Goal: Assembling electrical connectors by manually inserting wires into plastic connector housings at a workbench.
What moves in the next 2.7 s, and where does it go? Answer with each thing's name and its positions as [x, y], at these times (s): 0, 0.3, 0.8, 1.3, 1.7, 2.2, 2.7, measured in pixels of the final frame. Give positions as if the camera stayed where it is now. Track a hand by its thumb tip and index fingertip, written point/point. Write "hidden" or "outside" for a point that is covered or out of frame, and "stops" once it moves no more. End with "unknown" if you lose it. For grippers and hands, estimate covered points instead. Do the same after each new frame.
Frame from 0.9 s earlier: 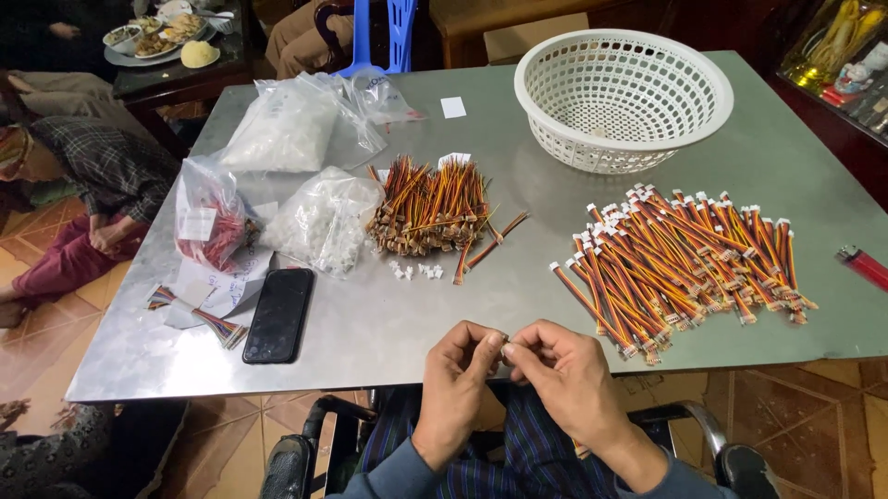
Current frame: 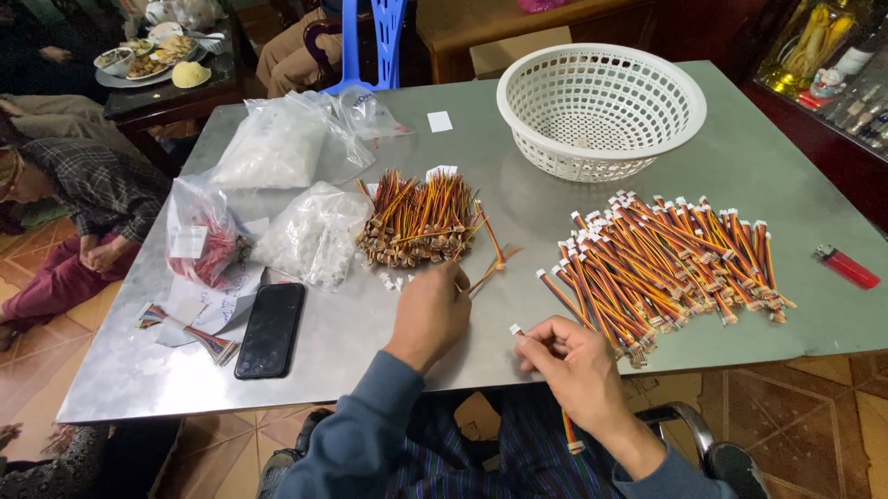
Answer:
orange-red wire cable with white connector: [561, 402] [578, 280] hidden hidden hidden hidden hidden
orange-red-black wire cable: [487, 276] [493, 299] [503, 309] [501, 375] [495, 429] [474, 375] [508, 351]
left hand: [452, 296]/[462, 294] [476, 340]/[474, 324] [496, 368]/[477, 345] [496, 433]/[478, 409] [482, 368]/[482, 372] [474, 351]/[471, 367] [432, 290]/[417, 286]
right hand: [518, 343]/[521, 352] [562, 276]/[565, 269] [489, 359]/[492, 361] [502, 343]/[502, 346] [476, 382]/[480, 394] [475, 372]/[475, 375] [506, 349]/[505, 363]

